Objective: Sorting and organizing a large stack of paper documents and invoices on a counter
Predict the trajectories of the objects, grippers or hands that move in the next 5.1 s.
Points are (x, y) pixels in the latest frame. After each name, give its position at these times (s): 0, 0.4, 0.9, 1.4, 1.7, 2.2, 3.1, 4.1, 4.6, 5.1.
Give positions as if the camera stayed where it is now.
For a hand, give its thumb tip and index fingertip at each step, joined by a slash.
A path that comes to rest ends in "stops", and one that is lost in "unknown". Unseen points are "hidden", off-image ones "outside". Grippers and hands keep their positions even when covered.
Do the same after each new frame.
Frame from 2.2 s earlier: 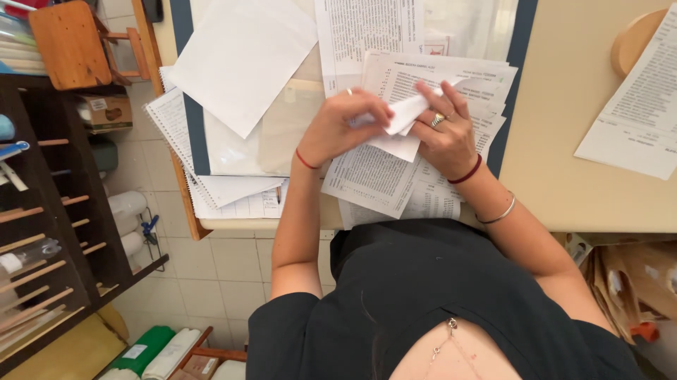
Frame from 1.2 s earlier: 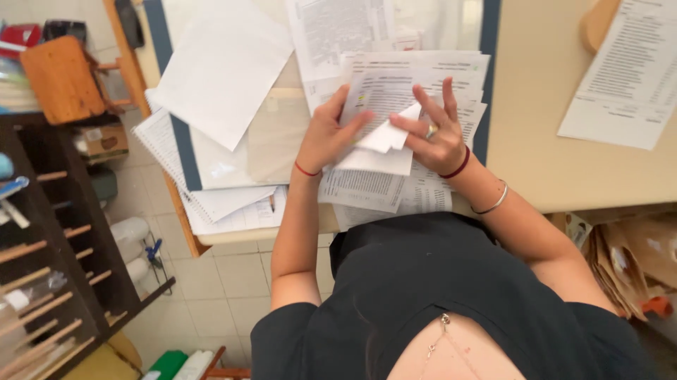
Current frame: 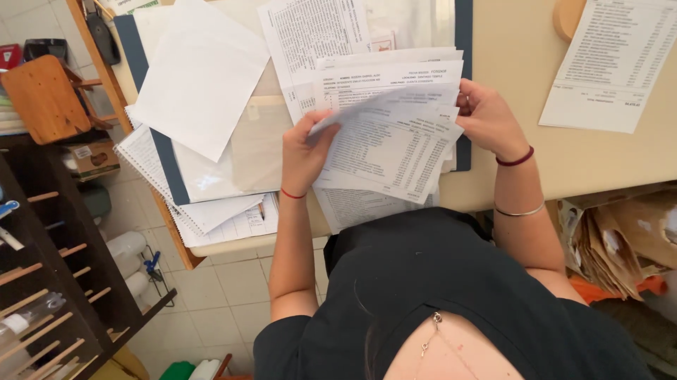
stack of printed invoices: (387, 121) (391, 115) (426, 104) (552, 41) (517, 62) (503, 70) (373, 117) (371, 115) (374, 114) (378, 110)
left hand: (335, 125)/(335, 119) (339, 109)/(301, 82) (335, 90)/(325, 62) (381, 134)/(337, 78) (382, 125)/(342, 79) (384, 122)/(346, 83) (335, 125)/(309, 106) (365, 151)/(362, 151) (320, 107)/(308, 97) (328, 110)/(318, 108)
right hand: (423, 119)/(429, 92) (471, 86)/(480, 59) (461, 105)/(474, 83) (557, 66)/(562, 50) (539, 75)/(556, 49) (527, 79)/(542, 54) (380, 124)/(373, 86) (351, 125)/(359, 113) (363, 124)/(374, 135) (356, 144)/(362, 143)

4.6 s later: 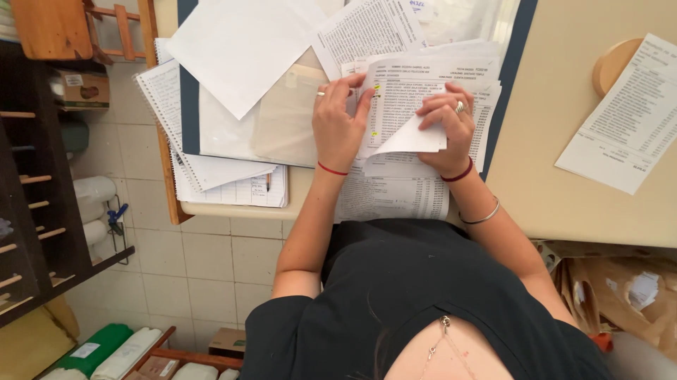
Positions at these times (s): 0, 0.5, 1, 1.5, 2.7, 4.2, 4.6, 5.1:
left hand: (373, 90)/(364, 76) (379, 96)/(370, 91) (371, 121)/(400, 121) (386, 111)/(363, 83) (383, 126)/(384, 132) (391, 137)/(389, 134) (398, 92)/(373, 40) (401, 112)/(403, 116)
right hand: (411, 118)/(420, 131) (405, 134)/(407, 135) (403, 123)/(421, 128) (419, 146)/(424, 148) (418, 137)/(434, 123) (419, 141)/(429, 148) (423, 152)/(427, 140) (430, 149)/(430, 139)

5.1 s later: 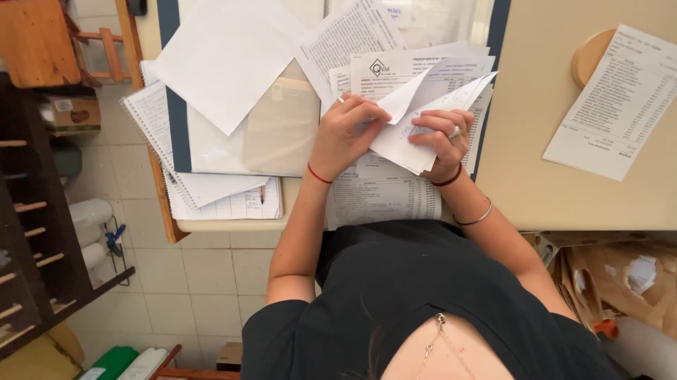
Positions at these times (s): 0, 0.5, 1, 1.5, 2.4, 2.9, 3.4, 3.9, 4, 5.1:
stack of printed invoices: (419, 111) (416, 111) (421, 113) (421, 114) (425, 122) (424, 123) (419, 118) (432, 108) (431, 106) (398, 85)
loose printed invoice sheet: (347, 40) (347, 40) (355, 35) (315, 3) (381, 20) (417, 63) (441, 118) hidden hidden hidden
left hand: (384, 117)/(387, 120) (344, 80)/(328, 57) (341, 41)/(327, 44) (234, 8)/(231, 8) (306, 37)/(304, 39) (349, 104)/(344, 112) (332, 100)/(322, 99) (395, 123)/(374, 69) (396, 129)/(383, 71) (348, 103)/(342, 65)
right hand: (415, 151)/(416, 141) (409, 160)/(415, 141) (410, 154)/(416, 142) (405, 151)/(413, 142) (416, 162)/(406, 154) (413, 166)/(407, 154) (409, 152)/(418, 150) (409, 137)/(441, 118) (409, 134)/(454, 100) (442, 93)/(449, 60)

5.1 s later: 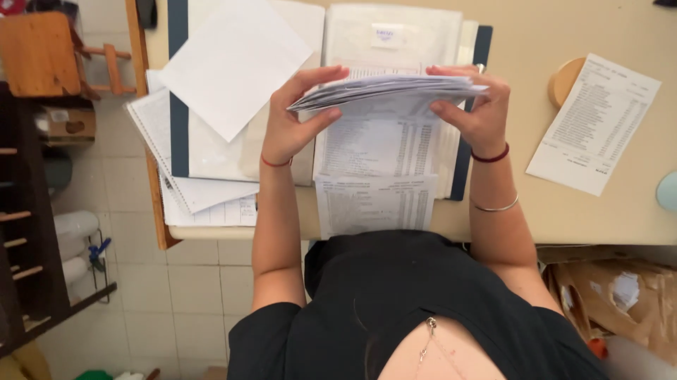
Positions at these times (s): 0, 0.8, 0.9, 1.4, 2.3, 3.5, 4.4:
stack of printed invoices: (389, 93) (533, 63) (548, 78) (536, 79) stops
clear plastic binder sleeve with label: (389, 63) (389, 63) (389, 63) (400, 88) (416, 76) (408, 82) (414, 80)
left hand: (343, 107)/(339, 71) (367, 114)/(356, 70) (375, 108)/(368, 63) (390, 35)/(390, 43) (390, 2)/(385, 4) (414, 16)/(405, 2) (410, 74)/(404, 72)
right hand: (429, 103)/(435, 74) (541, 82)/(569, 78) (555, 92)/(605, 98) (548, 98)/(575, 87) (549, 94)/(573, 85) (548, 95)/(571, 86) (548, 93)/(576, 83)

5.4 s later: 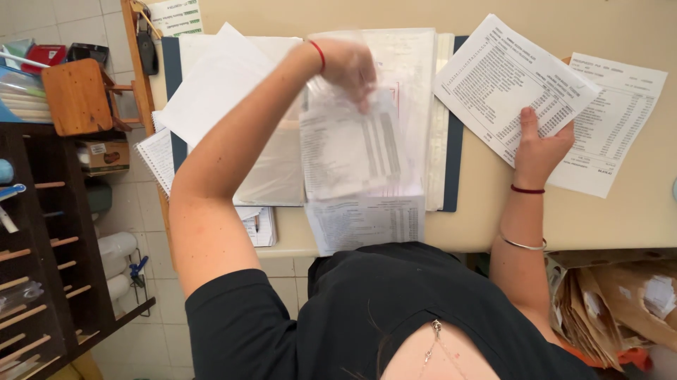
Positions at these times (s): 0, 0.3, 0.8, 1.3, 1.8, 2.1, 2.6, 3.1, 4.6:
stack of printed invoices: (516, 90) (514, 90) (514, 87) (516, 90) (515, 91) (516, 89) (517, 89) (436, 124) (373, 152)
white itemized invoice sheet: (354, 146) (361, 157) (359, 160) (340, 120) (338, 104) (345, 82) hidden hidden (375, 149)
clear plastic binder sleeve with label: (367, 116) (368, 116) (368, 116) (371, 117) (372, 118) (365, 117) (320, 119) stops
left hand: (366, 113)/(352, 96) (352, 90)/(357, 83) (383, 131)/(385, 122) (354, 76)/(340, 65) (363, 61)/(364, 62) (378, 39)/(382, 33) unknown
right hand: (528, 105)/(557, 94) (528, 105)/(555, 93) (529, 104)/(558, 92) (530, 105)/(554, 94) (531, 106)/(553, 96) (532, 104)/(556, 92) (538, 108)/(563, 99) (464, 145)/(467, 143) (413, 144)/(416, 128)

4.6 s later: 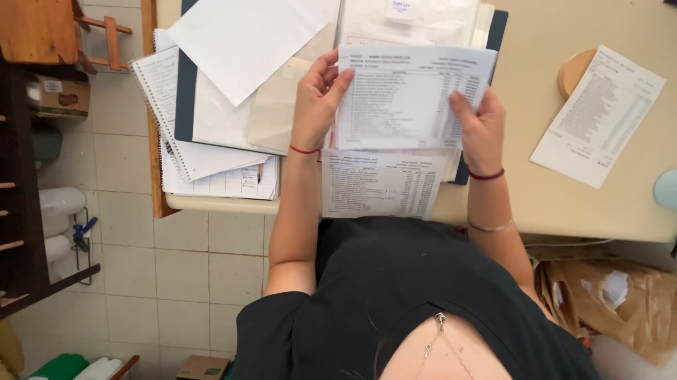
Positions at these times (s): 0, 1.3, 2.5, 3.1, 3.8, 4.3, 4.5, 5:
stack of printed invoices: (413, 97) (400, 87) (432, 88) (433, 102) stops
white itemized invoice sheet: (413, 97) (400, 83) (437, 88) (443, 105) hidden hidden hidden hidden
left hand: (353, 73)/(351, 52) (353, 77)/(353, 65) (365, 69)/(373, 84) (358, 77)/(375, 93) (364, 80)/(363, 87) (355, 84)/(355, 81) (353, 87)/(354, 84) (357, 88)/(355, 87)
right hand: (454, 95)/(457, 81) (447, 101)/(462, 91) (494, 107)/(485, 114) (503, 121)/(507, 124) (499, 140)/(508, 144) (500, 142)/(507, 145) (486, 139)/(501, 138) (481, 136)/(496, 134)

